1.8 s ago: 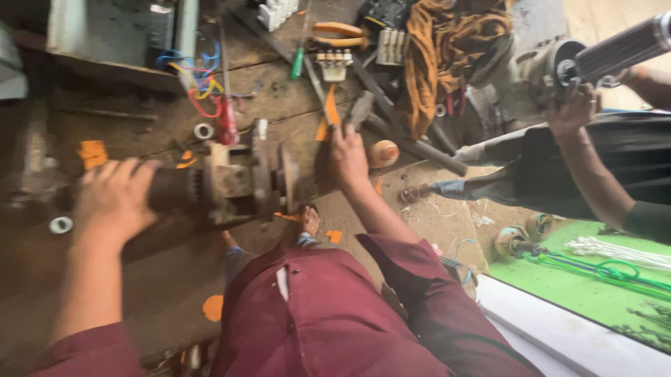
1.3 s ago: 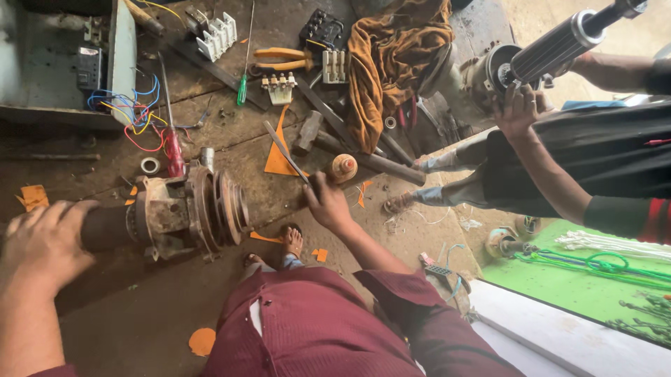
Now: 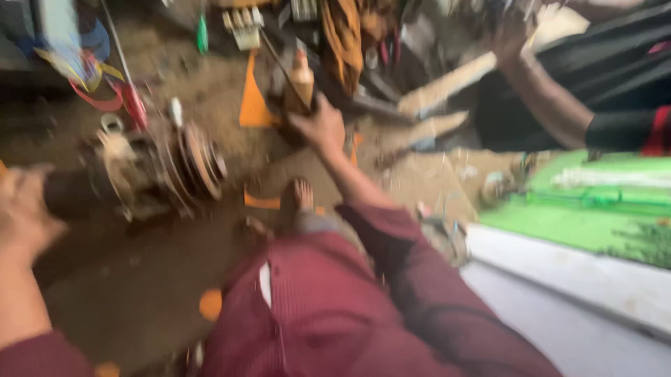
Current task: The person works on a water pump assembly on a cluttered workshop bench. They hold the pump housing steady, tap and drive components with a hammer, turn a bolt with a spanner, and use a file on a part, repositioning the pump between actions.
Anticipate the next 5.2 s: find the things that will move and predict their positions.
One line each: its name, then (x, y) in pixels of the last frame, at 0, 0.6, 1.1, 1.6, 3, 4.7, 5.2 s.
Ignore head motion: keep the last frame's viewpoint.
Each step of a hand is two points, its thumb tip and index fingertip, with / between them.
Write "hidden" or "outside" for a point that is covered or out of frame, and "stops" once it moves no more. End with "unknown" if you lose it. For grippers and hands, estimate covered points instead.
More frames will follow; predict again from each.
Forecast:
water pump rotor and impeller assembly: (124, 178) (129, 174) (134, 171) (138, 171) (162, 177) (149, 170) (151, 170)
thin dark metal file: (288, 73) (432, 41) (444, 50) (267, 123) (184, 97) hidden (213, 124)
small orange squeeze bottle: (301, 84) (411, 59) stops
right hand: (287, 111)/(309, 97) (402, 73)/(409, 63) (454, 63)/(451, 54) (308, 130)/(282, 118) (236, 104)/(237, 94) unknown

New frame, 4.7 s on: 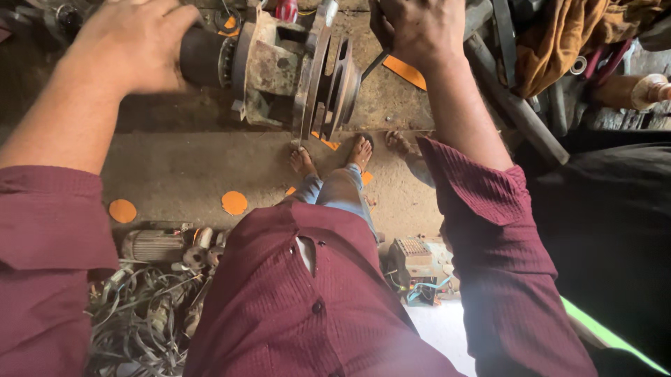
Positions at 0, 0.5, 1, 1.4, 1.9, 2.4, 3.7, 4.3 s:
water pump rotor and impeller assembly: (270, 69) (273, 71) (274, 68) (278, 69) (277, 81) (279, 77) (256, 66) (255, 70)
thin dark metal file: hidden (380, 62) (379, 60) (386, 53) (384, 53) (383, 49) (438, 69) (395, 50)
left hand: (193, 84)/(188, 22) (195, 90)/(185, 28) (193, 86)/(186, 29) (197, 75)/(195, 18) (190, 70)/(203, 26) (186, 48)/(204, 25) (197, 92)/(198, 22) (184, 82)/(190, 23)

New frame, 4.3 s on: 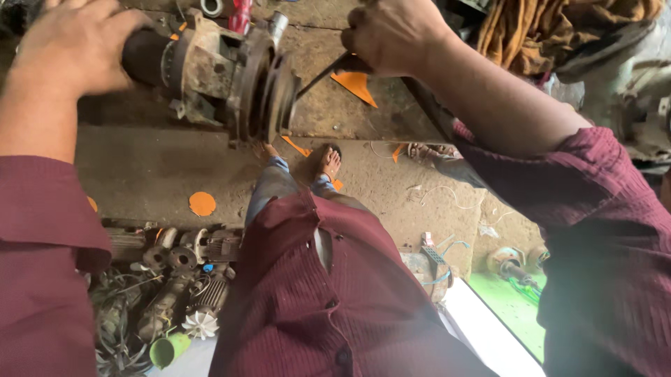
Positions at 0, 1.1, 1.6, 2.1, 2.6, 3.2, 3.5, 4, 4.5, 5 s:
water pump rotor and impeller assembly: (208, 72) (211, 74) (197, 61) (216, 78) (216, 79) (217, 75) (205, 78) (201, 73) stops
thin dark metal file: (335, 65) (322, 70) (318, 67) (321, 62) (306, 63) (336, 65) (350, 79) (357, 74) stops
small steel socket: (502, 91) (502, 91) (502, 91) (502, 91) (502, 91) (502, 91) (502, 91) (504, 92) (418, 95) (302, 100)
left hand: (134, 78)/(141, 24) (140, 67)/(158, 35) (140, 55)/(153, 34) (145, 84)/(154, 22) (148, 89)/(157, 34) (151, 90)/(150, 15) (147, 90)/(136, 18) (190, 183)/(162, 167) (203, 206)/(185, 187) (190, 205)/(175, 187)
right hand: (346, 62)/(365, 43) (323, 83)/(288, 22) (324, 85)/(298, 29) (305, 27)/(298, 1) outside (354, 41)/(373, 43) (371, 105)/(377, 95) (502, 88)/(528, 73) (415, 106)/(428, 75) (294, 111)/(299, 90)

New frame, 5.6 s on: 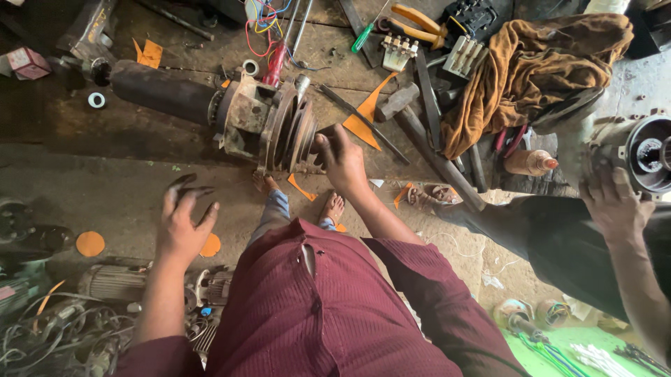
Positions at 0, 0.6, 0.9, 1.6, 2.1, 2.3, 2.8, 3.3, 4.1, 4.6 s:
left hand: (217, 207)/(208, 190) (247, 184)/(244, 171) (244, 188)/(241, 175) (236, 195)/(232, 183) (240, 196)/(237, 184) stops
right hand: (318, 140)/(321, 136) (319, 141)/(320, 140) (323, 134)/(321, 147) (321, 139)/(324, 136) (327, 130)/(324, 150) (321, 135)/(328, 124) (321, 136)/(329, 118) (318, 137)/(323, 128) (324, 133)/(324, 147) (318, 137)/(325, 130)

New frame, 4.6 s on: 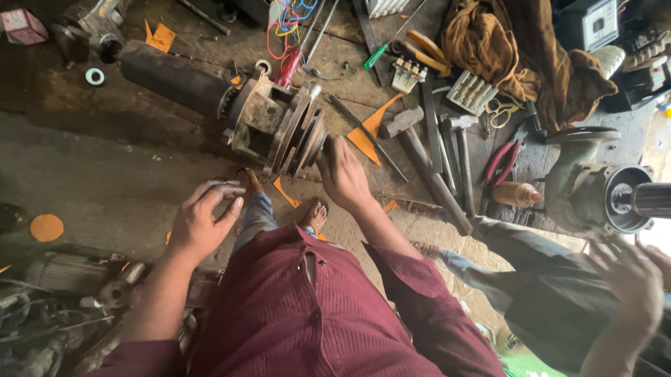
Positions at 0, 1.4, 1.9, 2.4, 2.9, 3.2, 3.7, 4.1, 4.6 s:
L-shaped steel socket spanner: hidden hidden hidden (437, 131) (437, 140) (439, 133) (465, 134) (392, 225) (340, 201)
left hand: (240, 199)/(239, 188) (238, 207)/(236, 196) (230, 219)/(226, 210) (237, 227)/(235, 218) (249, 206)/(248, 197) (235, 189)/(235, 180) (172, 163)/(173, 153) (209, 129)/(219, 76) (205, 134)/(226, 85)
right hand: (324, 147)/(330, 141) (348, 169)/(352, 166) (447, 173)/(456, 163) (446, 157)/(447, 151) (446, 157)/(450, 157) (439, 162)/(451, 157) (467, 164)/(476, 154) (375, 237)/(394, 223) (332, 208)/(349, 193)

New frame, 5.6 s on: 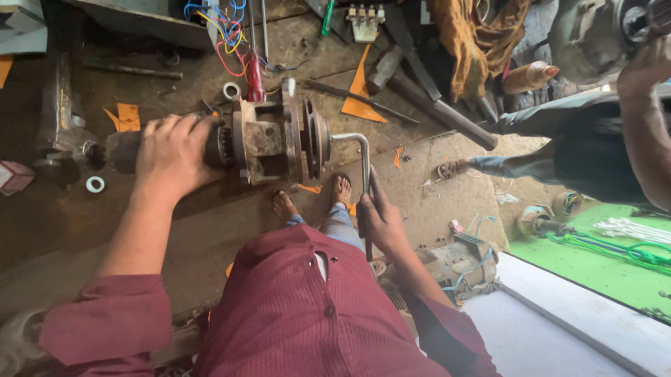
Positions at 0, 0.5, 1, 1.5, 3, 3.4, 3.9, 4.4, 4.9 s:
L-shaped steel socket spanner: (366, 180) (364, 178) (364, 188) (362, 182) (402, 183) (421, 182) (443, 98) (381, 57) (381, 48)
left hand: (221, 174)/(213, 120) (222, 171)/(213, 115) (225, 170)/(212, 115) (221, 165)/(211, 114) (220, 165)/(212, 114) (207, 154)/(174, 91) (267, 147)/(262, 147) (341, 132)/(346, 123) (342, 122)/(355, 117)
right hand: (364, 199)/(374, 169) (359, 207)/(373, 174) (369, 255)/(369, 211) (343, 248)/(352, 227) (406, 173)/(393, 160) (392, 199)/(388, 180) (417, 133)/(395, 125) (386, 106)/(366, 108) (383, 98)/(373, 99)

